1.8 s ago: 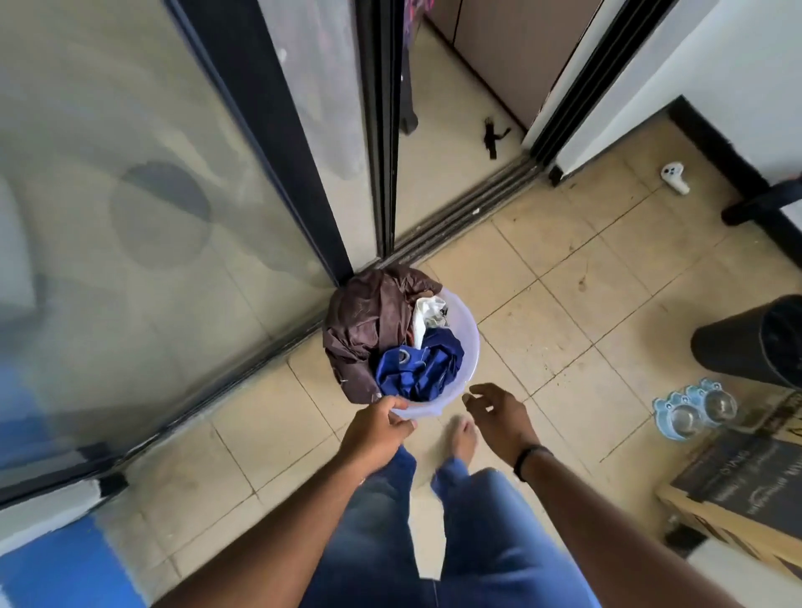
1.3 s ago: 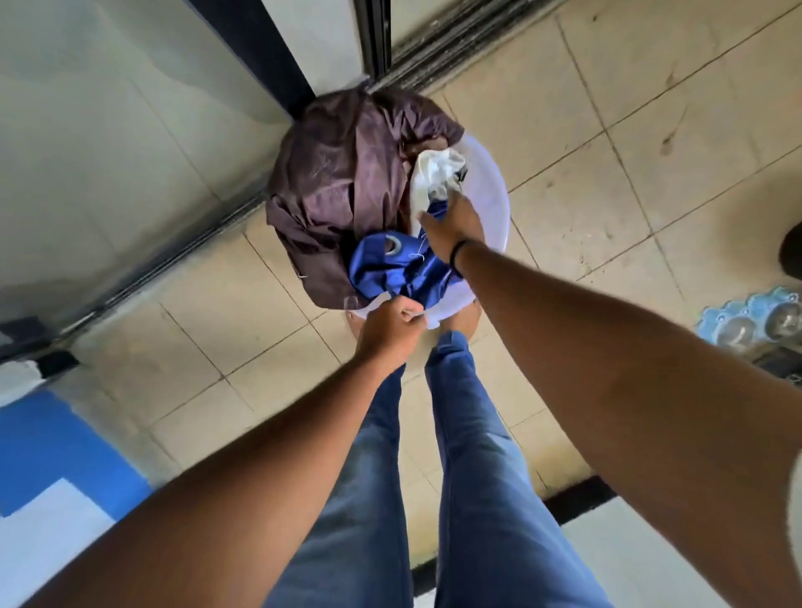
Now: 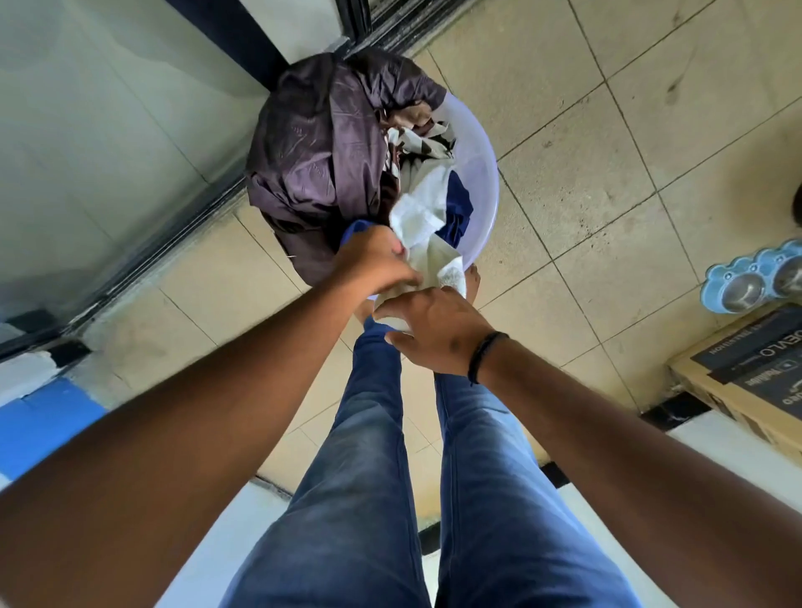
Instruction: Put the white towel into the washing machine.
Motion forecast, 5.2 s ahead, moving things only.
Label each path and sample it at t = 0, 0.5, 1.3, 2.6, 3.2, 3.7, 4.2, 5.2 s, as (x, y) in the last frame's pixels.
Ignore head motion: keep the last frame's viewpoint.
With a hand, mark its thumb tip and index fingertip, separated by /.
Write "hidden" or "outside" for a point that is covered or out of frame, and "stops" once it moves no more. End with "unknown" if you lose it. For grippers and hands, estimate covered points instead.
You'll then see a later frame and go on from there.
white towel: (426, 238) (423, 254) (424, 277) (429, 343) (419, 349) (4, 520) outside outside
left hand: (423, 275)/(397, 267) (400, 276)/(393, 282) (400, 287)/(394, 288) (387, 348)/(381, 345) (443, 367)/(439, 357) unknown
right hand: (386, 328)/(373, 306) (427, 236)/(430, 258) (389, 348)/(420, 362) (474, 352)/(436, 320) (445, 373)/(438, 364) (281, 414)/(345, 387) unknown

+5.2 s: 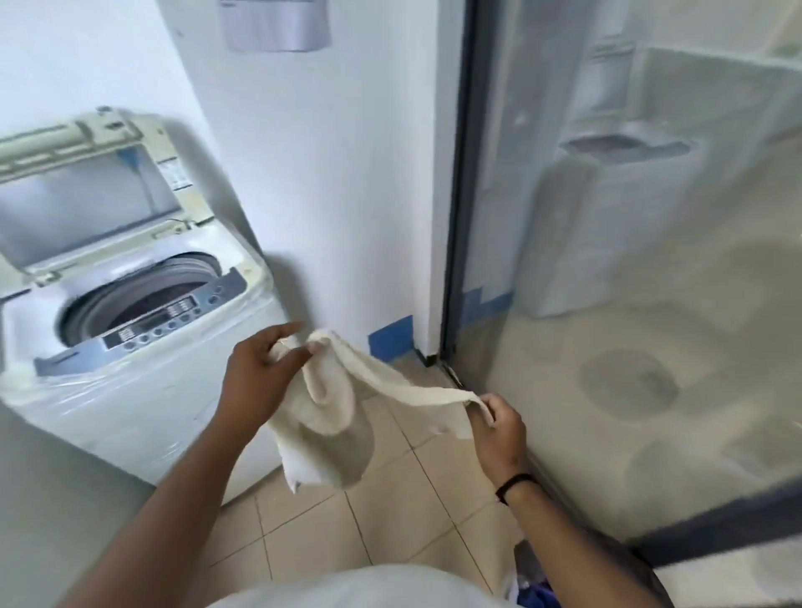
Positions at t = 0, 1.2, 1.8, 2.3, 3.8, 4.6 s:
white towel: (336, 407) (90, 258) (159, 328) (79, 241) (187, 328) (189, 354)
left hand: (315, 343)/(307, 328) outside (84, 337)/(73, 347) outside (161, 345)/(175, 330) (174, 349)/(174, 350)
right hand: (468, 405)/(469, 415) (136, 158)/(130, 168) (194, 287)/(203, 285) (158, 200)/(162, 205) (171, 344)/(182, 339) (188, 353)/(196, 348)

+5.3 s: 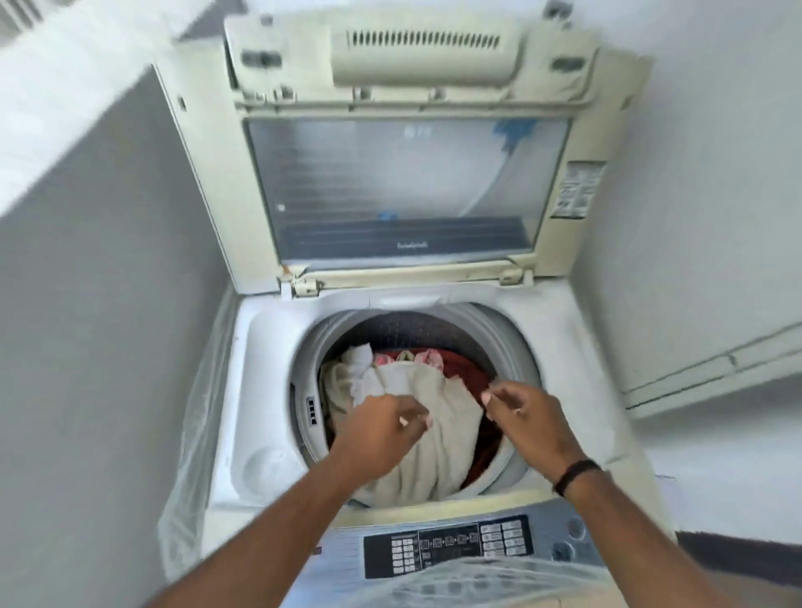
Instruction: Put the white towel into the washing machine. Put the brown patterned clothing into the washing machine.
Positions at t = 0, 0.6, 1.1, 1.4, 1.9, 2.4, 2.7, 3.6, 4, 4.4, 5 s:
left hand: (429, 419)/(427, 416) (465, 520)/(411, 521) (468, 606)/(504, 564) outside unknown
right hand: (484, 400)/(482, 409) (517, 491)/(508, 491) outside outside unknown

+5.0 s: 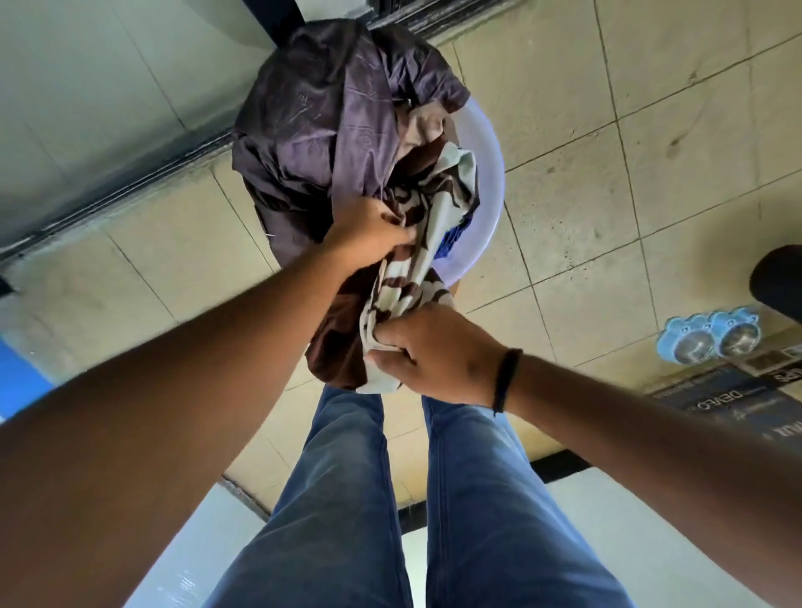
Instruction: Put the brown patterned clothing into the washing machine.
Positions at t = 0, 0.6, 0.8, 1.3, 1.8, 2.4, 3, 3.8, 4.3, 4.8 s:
brown and cream leaf-patterned cloth: (407, 263) (423, 280) (409, 285) (440, 315) (442, 310) (429, 284) (416, 312) (402, 329) outside outside
left hand: (416, 229)/(398, 237) (452, 344)/(443, 359) (365, 211)/(375, 243) (437, 285)/(418, 285) (389, 243)/(388, 277) (488, 373)/(500, 384) (416, 241)/(397, 255) (315, 419)/(353, 433) outside outside
right hand: (369, 355)/(413, 357) (445, 209)/(450, 196) (412, 246)/(414, 258) (422, 229)/(429, 224) (430, 262)/(433, 255) (426, 225)/(440, 204) (399, 410)/(411, 421) (346, 444)/(361, 435) outside outside/(382, 589)

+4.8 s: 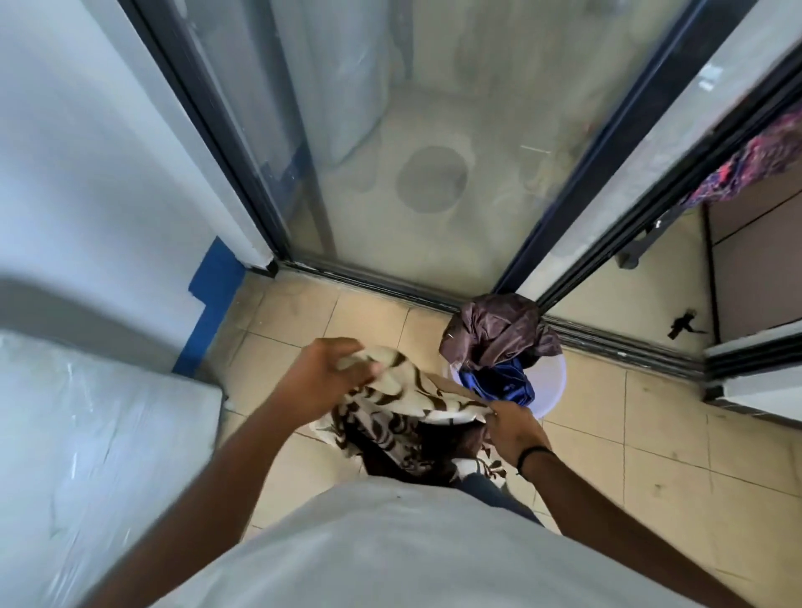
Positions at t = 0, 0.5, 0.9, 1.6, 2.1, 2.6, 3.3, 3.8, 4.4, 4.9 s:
brown and cream leaf-patterned cloth: (403, 414) (431, 447) (445, 419) (419, 412) (429, 364) (395, 377) (372, 338) (271, 383) outside outside
left hand: (382, 368)/(365, 380) (429, 402)/(434, 394) (488, 368)/(468, 358) (421, 380)/(416, 369) (420, 324)/(415, 327) (379, 386)/(373, 327) (330, 277)/(364, 257) outside outside unknown
right hand: (491, 413)/(487, 419) (433, 391)/(437, 402) (465, 429)/(468, 412) (428, 340)/(422, 354) (437, 447)/(438, 435) (422, 387)/(441, 392) (412, 395)/(402, 356) (348, 275)/(354, 286) unknown

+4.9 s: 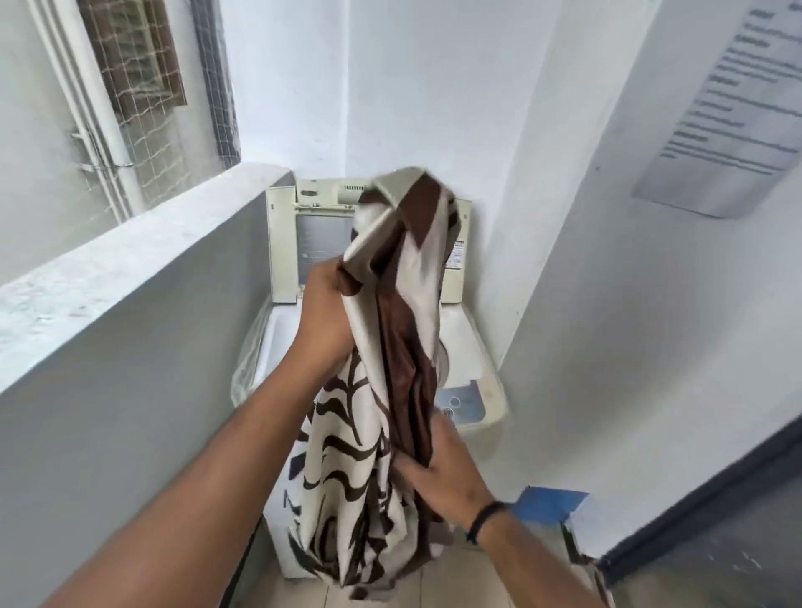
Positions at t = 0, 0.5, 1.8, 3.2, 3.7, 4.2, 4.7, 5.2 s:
brown and cream leaf-patterned cloth: (373, 395) (345, 343) (341, 374) (379, 370) (368, 375) (368, 390) (371, 388) (372, 351)
right hand: (384, 451)/(406, 406) (397, 342)/(398, 342) (393, 371)/(404, 361) (397, 334)/(393, 337) (385, 419)/(378, 416) (378, 425)/(366, 388) (367, 436)/(364, 429) (404, 362)/(403, 366)

